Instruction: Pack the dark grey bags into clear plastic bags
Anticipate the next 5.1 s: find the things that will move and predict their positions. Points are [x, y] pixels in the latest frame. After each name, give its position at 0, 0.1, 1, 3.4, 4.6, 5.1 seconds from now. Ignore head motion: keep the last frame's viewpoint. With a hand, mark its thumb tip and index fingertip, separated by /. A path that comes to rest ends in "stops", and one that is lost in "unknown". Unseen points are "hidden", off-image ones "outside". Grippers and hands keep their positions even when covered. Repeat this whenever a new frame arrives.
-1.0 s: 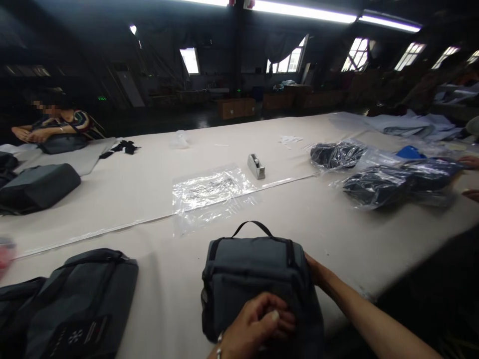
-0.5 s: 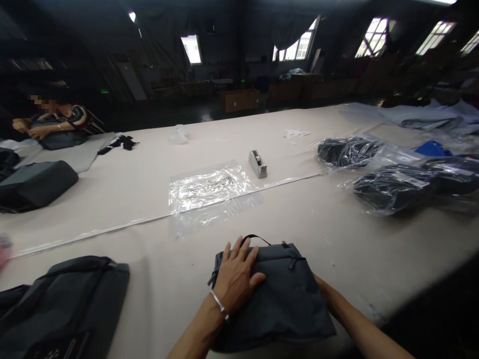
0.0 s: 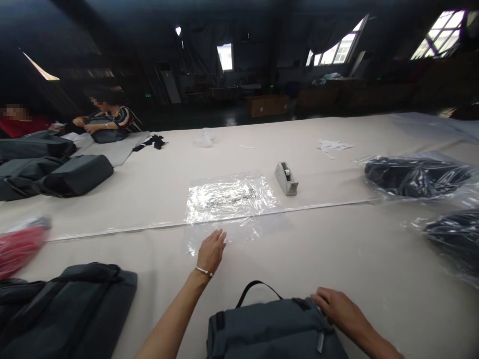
dark grey bag with carry handle: [273, 334] [258, 309] [258, 309] [258, 309] hidden hidden
clear plastic bag: [228, 202] [227, 208] [230, 210] [247, 261] hidden hidden
left hand: [224, 248]/[229, 240] [223, 243]/[226, 239] [214, 227]/[218, 223] [196, 335]/[206, 327] unknown
right hand: [309, 288]/[315, 299] [299, 266]/[296, 268] [239, 228]/[242, 232] unknown

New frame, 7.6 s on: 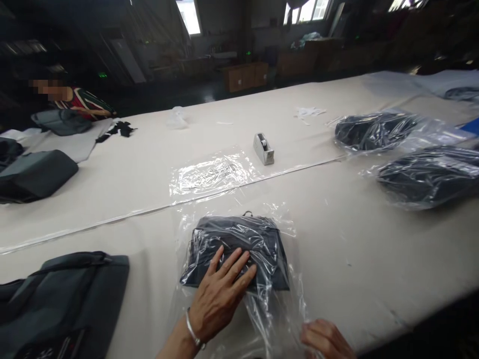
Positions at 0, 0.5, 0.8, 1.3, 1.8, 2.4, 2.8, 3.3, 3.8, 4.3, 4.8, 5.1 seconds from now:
dark grey bag with carry handle: [236, 254] [228, 261] [221, 265] [209, 271] [219, 264] [225, 269] [224, 278] [219, 313] stops
clear plastic bag: [239, 271] [239, 271] [234, 280] [222, 282] [233, 278] [235, 282] [234, 286] [228, 298] [238, 276] stops
left hand: [236, 284]/[253, 273] [229, 318]/[247, 309] [216, 317]/[224, 315] [198, 326]/[205, 320] [165, 334]/[174, 331] [183, 332]/[189, 325] [199, 317]/[211, 311] outside [165, 345]/[162, 354] outside/[139, 335] outside/[123, 340] outside/[146, 354]

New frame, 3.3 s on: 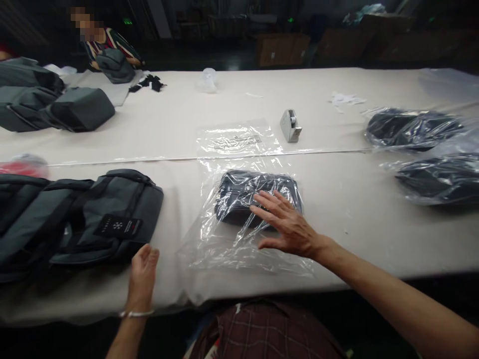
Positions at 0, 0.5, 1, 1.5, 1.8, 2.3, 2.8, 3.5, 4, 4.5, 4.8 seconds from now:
left hand: [155, 250]/[153, 249] [194, 241]/[189, 249] [176, 247]/[172, 235] [164, 249]/[162, 234] [172, 250]/[183, 241] [173, 245]/[182, 240] [171, 229]/[174, 227] [223, 241]/[233, 236] [224, 231]/[226, 236] [226, 230]/[223, 230] [226, 215]/[225, 220]
right hand: [263, 244]/[256, 208] [301, 247]/[306, 257] [318, 255]/[316, 246] [330, 254]/[326, 254] [327, 260]/[316, 247] [324, 252]/[317, 250] unknown

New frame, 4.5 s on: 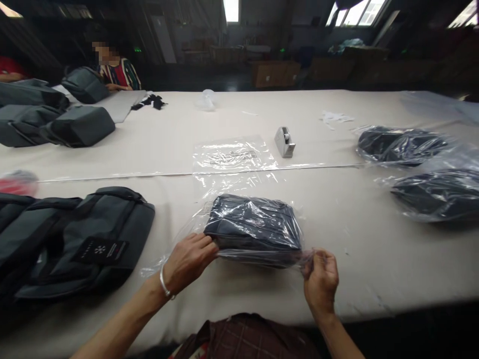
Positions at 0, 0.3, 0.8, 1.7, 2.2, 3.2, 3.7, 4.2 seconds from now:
dark grey bag with carry handle: [253, 228] [253, 228] [253, 228] [251, 225] [251, 225] [224, 232] [224, 232] hidden
clear plastic bag: [250, 231] [251, 230] [253, 227] [255, 226] [250, 225] [224, 230] [224, 230] hidden
left hand: [219, 254]/[216, 254] [218, 238]/[218, 243] [224, 229]/[222, 240] [187, 224]/[183, 231] [258, 266]/[259, 240] unknown
right hand: [316, 250]/[314, 254] [319, 248]/[320, 250] [302, 288]/[295, 275] [266, 262]/[257, 240] [263, 266]/[256, 239] [298, 140]/[297, 143] [291, 139]/[290, 141] [292, 154]/[292, 157]

